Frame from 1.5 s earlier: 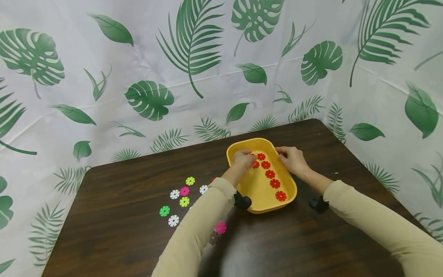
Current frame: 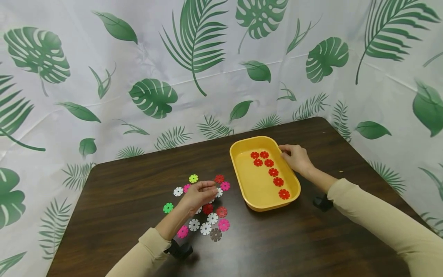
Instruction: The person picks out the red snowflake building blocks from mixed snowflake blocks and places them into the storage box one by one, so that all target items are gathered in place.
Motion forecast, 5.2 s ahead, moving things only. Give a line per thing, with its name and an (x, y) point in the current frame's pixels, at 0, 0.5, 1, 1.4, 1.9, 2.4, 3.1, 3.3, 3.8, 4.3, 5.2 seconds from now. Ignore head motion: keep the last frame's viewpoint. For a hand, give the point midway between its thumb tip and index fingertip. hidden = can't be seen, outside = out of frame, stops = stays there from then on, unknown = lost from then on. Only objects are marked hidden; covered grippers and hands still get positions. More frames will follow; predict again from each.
red snowflake block: (208, 209) (208, 209) (208, 209) (208, 209) (209, 208) (209, 208) (210, 209) (210, 208) (211, 208) (212, 208) (224, 176)
left hand: (218, 187) (208, 203) (209, 208) (209, 208) (210, 208) (212, 209) (212, 210) (212, 210) (212, 209) (213, 208) (225, 175)

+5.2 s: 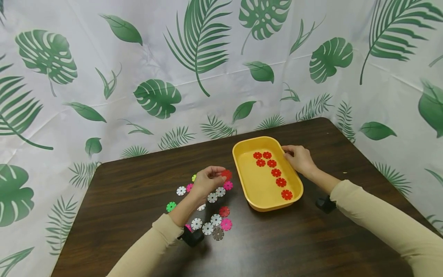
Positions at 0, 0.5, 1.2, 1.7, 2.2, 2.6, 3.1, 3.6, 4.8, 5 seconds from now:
red snowflake block: (226, 175) (259, 165) (266, 171) stops
left hand: (228, 175) (260, 164) (267, 170) (265, 171) (264, 170) (264, 170) (265, 169) (267, 165) (238, 164) (233, 166)

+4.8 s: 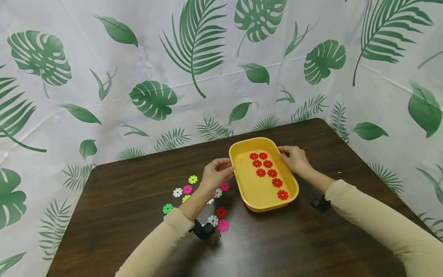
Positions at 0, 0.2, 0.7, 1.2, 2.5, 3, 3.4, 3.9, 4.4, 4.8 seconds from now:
left hand: (235, 164) (230, 167) (223, 171) (218, 175) (221, 178) (221, 179) (221, 178) (220, 178) stops

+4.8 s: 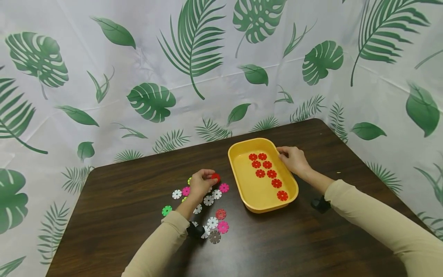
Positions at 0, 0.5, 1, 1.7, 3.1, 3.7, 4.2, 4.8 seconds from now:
red snowflake block: (216, 178) (220, 169) (248, 170) (268, 179) (264, 183) stops
left hand: (218, 177) (223, 168) (250, 168) (271, 179) (267, 181) (266, 181) (267, 175) (263, 168)

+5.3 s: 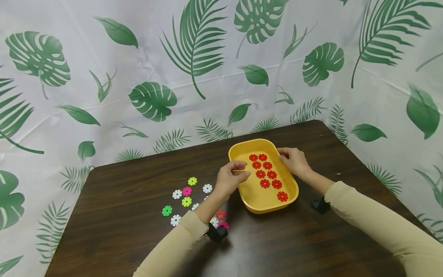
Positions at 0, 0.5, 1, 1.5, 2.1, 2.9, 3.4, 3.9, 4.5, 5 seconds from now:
left hand: (250, 169) (243, 174) (233, 183) (228, 195) (223, 207) (224, 211) stops

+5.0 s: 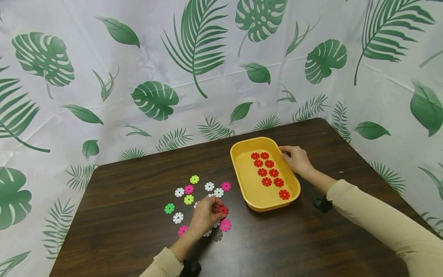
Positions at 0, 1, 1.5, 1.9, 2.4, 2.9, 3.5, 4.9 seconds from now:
red snowflake block: (223, 211) (224, 208) (225, 196) (231, 185) (247, 178) (262, 176) (273, 184) (272, 192)
left hand: (227, 211) (227, 206) (227, 193) (233, 183) (249, 176) (266, 176) (275, 182) (275, 191)

